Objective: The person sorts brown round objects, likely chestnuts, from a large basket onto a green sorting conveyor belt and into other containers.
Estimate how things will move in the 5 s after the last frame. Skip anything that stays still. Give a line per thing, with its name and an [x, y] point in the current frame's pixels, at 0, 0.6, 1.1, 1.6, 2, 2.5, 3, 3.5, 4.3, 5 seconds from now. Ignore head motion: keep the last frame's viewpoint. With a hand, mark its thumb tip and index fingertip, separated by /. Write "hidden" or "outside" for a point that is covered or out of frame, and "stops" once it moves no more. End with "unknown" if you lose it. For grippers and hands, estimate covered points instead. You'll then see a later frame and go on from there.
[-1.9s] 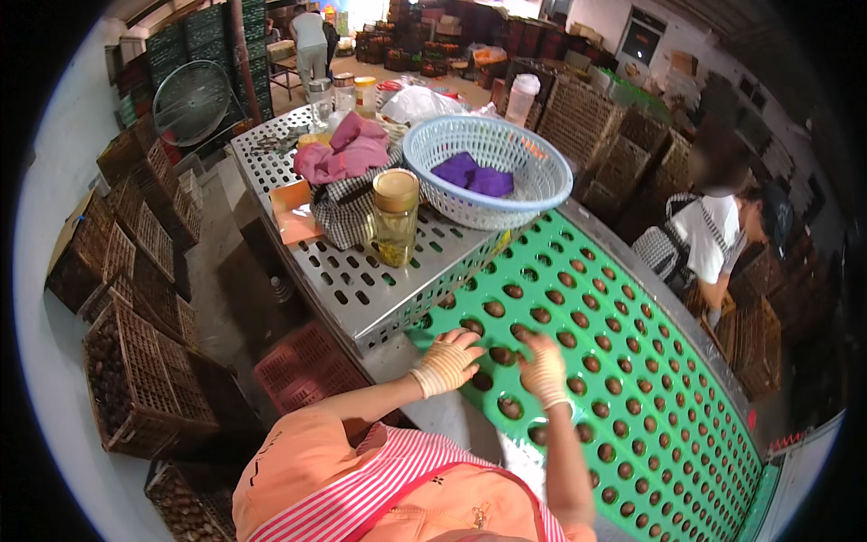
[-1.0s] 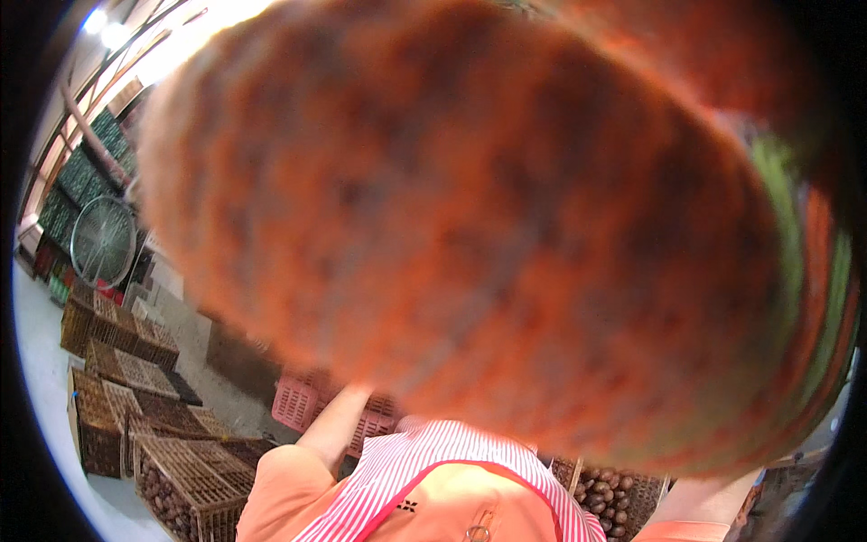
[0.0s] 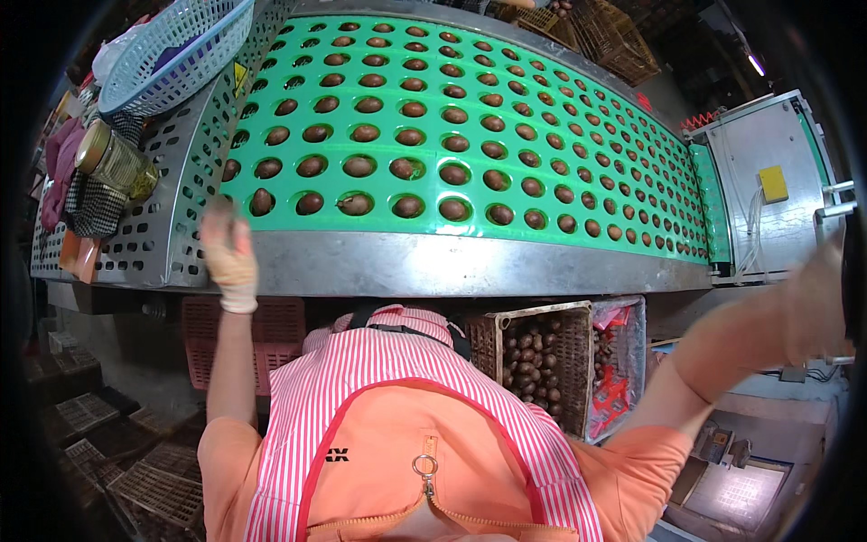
handful of brown eggs: hidden hidden hidden hidden hidden hidden [432, 355] [419, 351] [388, 351] [309, 186]
left hand: [235, 221]/[219, 204] [87, 165]/[79, 154] [122, 134]/[122, 122] [332, 194]/[346, 192] [324, 160]/[329, 141] [383, 284]/[403, 274] [409, 347]/[436, 335] [399, 357]/[436, 336] [389, 364]/[407, 339] [299, 209]/[309, 177]
right hand: [680, 210]/[698, 164] [617, 244]/[658, 197] [257, 314]/[265, 309] [158, 474]/outside [430, 448]/[448, 454] [430, 385]/[450, 399] [420, 368]/[445, 379] [435, 354]/[439, 353] [401, 348]/[398, 338] [312, 176]/[328, 167]

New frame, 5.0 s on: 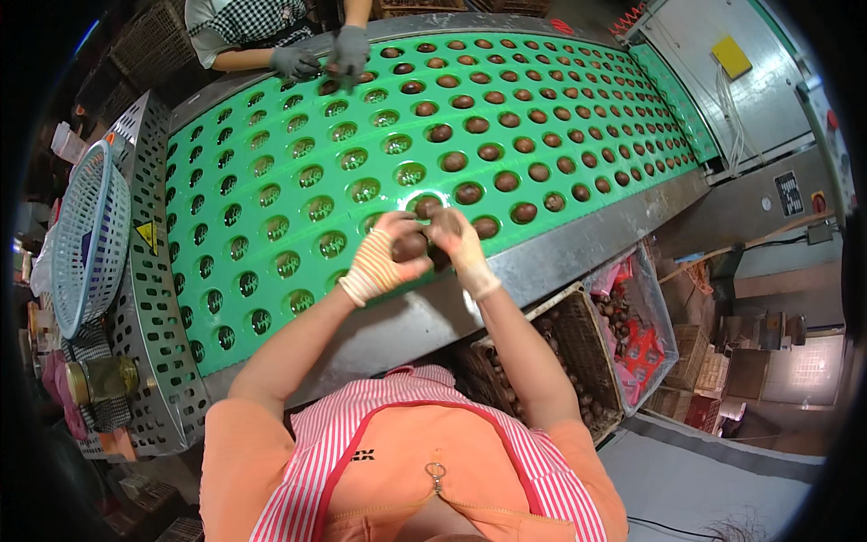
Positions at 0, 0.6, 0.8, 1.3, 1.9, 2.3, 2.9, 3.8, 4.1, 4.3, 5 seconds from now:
handful of brown eggs: [424, 237] [399, 147] [426, 175] hidden hidden hidden hidden hidden hidden hidden hidden
handful of brown eggs: hidden hidden hidden hidden [514, 344] [501, 320] [500, 339] [527, 363] [334, 274] [287, 265] [282, 231]
handful of brown eggs: hidden hidden hidden hidden [531, 396] [528, 398] [523, 405] [547, 388] [426, 263] [344, 235] [312, 183]
left hand: [424, 268]/[421, 227] [377, 201]/[370, 175] [365, 170]/[369, 152] [373, 233]/[375, 218] [498, 372]/[513, 351] [486, 337]/[499, 328] [479, 366]/[496, 344] [541, 356]/[549, 344] [347, 289]/[342, 266] [297, 278]/[288, 255] [293, 236]/[293, 224]
right hand: [431, 223]/[432, 210] [393, 157]/[404, 137] [414, 183]/[419, 169] [417, 279]/[419, 261] [520, 405]/[535, 389] [518, 411]/[527, 387] [511, 418]/[518, 396] [564, 375]/[544, 362] [402, 288]/[416, 258] [342, 261]/[342, 233] [308, 206]/[300, 181]

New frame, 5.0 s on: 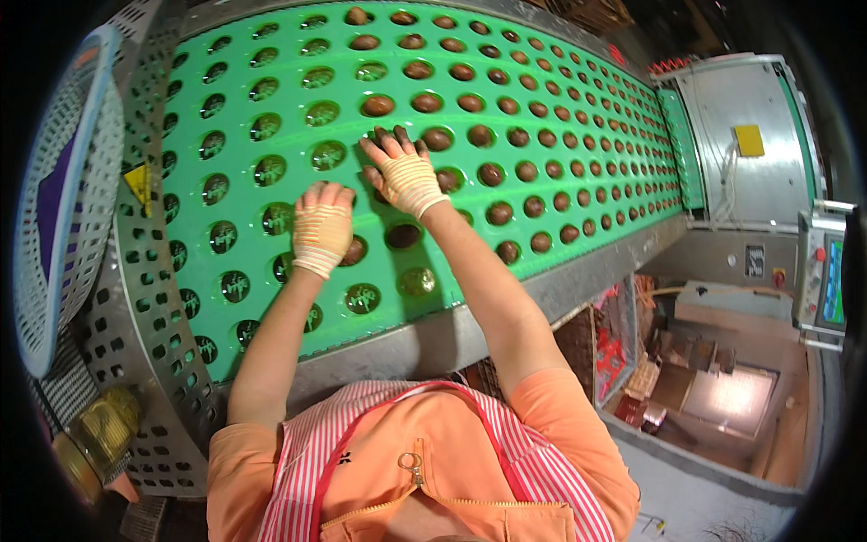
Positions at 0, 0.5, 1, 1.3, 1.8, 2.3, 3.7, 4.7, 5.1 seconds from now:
handful of brown eggs: [333, 198] [315, 187] hidden hidden hidden hidden hidden hidden hidden
handful of brown eggs: hidden hidden hidden hidden [504, 340] [517, 337] [268, 215] [263, 167] hidden
handful of brown eggs: hidden hidden hidden [507, 353] [500, 371] [500, 367] [508, 268] [418, 276] hidden
left hand: [347, 207]/[349, 192] [317, 189]/[319, 178] [443, 243]/[449, 215] [522, 361]/[531, 347] [493, 359]/[495, 346] [505, 346]/[513, 340] [279, 224]/[270, 197] [268, 172]/[268, 147] [393, 254]/[397, 232]
right hand: [372, 175]/[369, 143] [455, 254]/[481, 231] [539, 353]/[555, 342] [500, 367]/[511, 345] [495, 381]/[500, 361] [496, 379]/[493, 362] [503, 284]/[500, 253] [436, 278]/[423, 254] [454, 260]/[464, 236]

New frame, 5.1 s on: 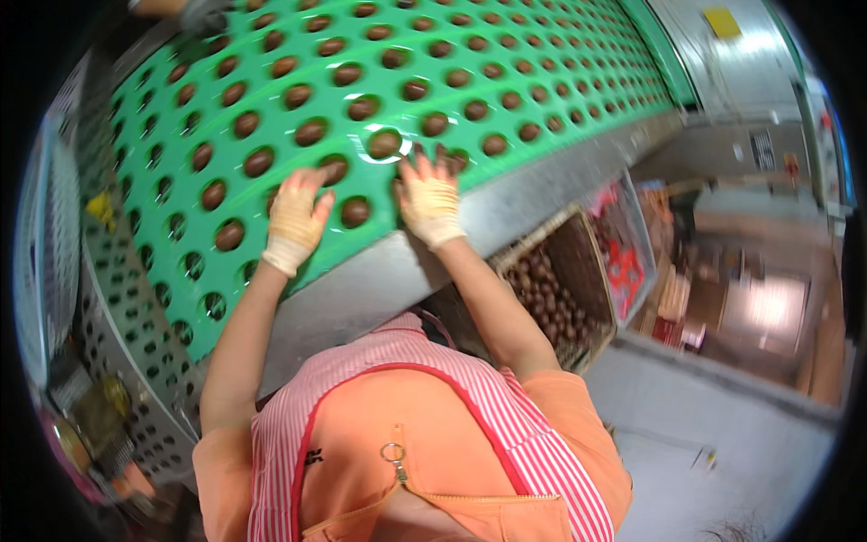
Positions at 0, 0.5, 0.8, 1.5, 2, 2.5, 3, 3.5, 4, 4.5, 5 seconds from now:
handful of brown eggs: hidden hidden hidden [496, 301] [499, 312] [505, 294] [556, 283] [303, 259] [189, 244] [173, 240] [173, 240]
left hand: [320, 195]/[318, 173] [371, 210]/[375, 190] [520, 266]/[527, 251] [480, 310]/[484, 277] [485, 321]/[490, 287] [500, 311]/[496, 271] [552, 304]/[559, 255] [346, 279]/[296, 219] [217, 256]/[200, 251] [238, 314]/[235, 303] [206, 267]/[195, 260]
right hand: [394, 187]/[398, 159] [527, 275]/[541, 264] [503, 282]/[506, 268] [499, 302]/[492, 289] [509, 303]/[498, 300] [509, 283]/[494, 281] [567, 267]/[549, 251] [317, 239]/[295, 205] [173, 215]/[176, 191] [170, 180]/[158, 169] [324, 259]/[305, 231]

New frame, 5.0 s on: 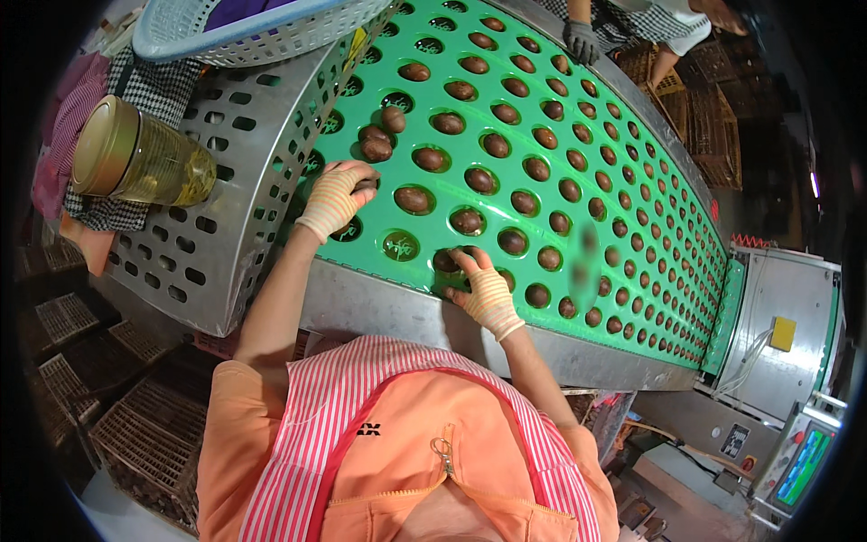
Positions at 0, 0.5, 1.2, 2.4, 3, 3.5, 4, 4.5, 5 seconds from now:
handful of brown eggs: [378, 140] [391, 135] [401, 109] hidden hidden hidden hidden hidden hidden
left hand: [374, 191]/[372, 176] [393, 165]/[393, 128] [399, 142]/[413, 121] [518, 338]/[540, 323] [516, 331]/[536, 317] [547, 396]/[564, 389] [547, 387]/[550, 375] [545, 385]/[542, 369] [524, 405]/[527, 387]
right hand: [453, 287]/[461, 256] [512, 323]/[529, 310] [513, 320]/[523, 312] [537, 443]/[541, 444] [520, 450]/[526, 454] [518, 447]/[513, 451] [523, 416]/[525, 417] [521, 438]/[512, 441] [533, 426]/[516, 416]

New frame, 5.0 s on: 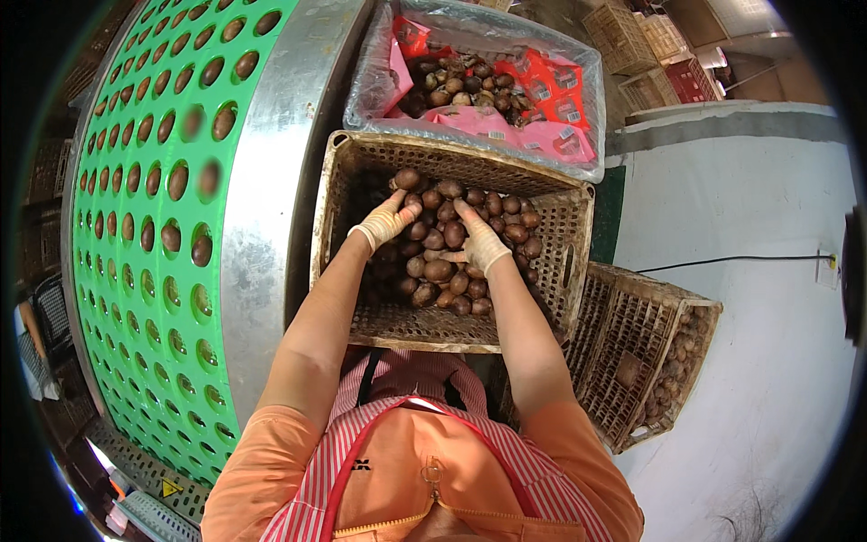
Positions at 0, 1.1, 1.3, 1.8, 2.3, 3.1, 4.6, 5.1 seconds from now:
handful of brown eggs: [433, 224] [456, 253] [433, 262] [195, 331] [169, 290] [201, 305] hidden hidden
left hand: [421, 209]/[406, 187] [464, 272]/[433, 214] [436, 292]/[400, 226] [203, 358]/[182, 332] [174, 327]/[155, 314] [194, 329]/[186, 317] [416, 237]/[401, 224] [419, 239]/[406, 226]
right hand: [453, 199]/[451, 205] [456, 233]/[436, 233] [431, 238]/[408, 239] [186, 340]/[176, 317] [164, 250]/[153, 245] [216, 303]/[189, 296] [444, 244]/[449, 235] [446, 248]/[443, 254]

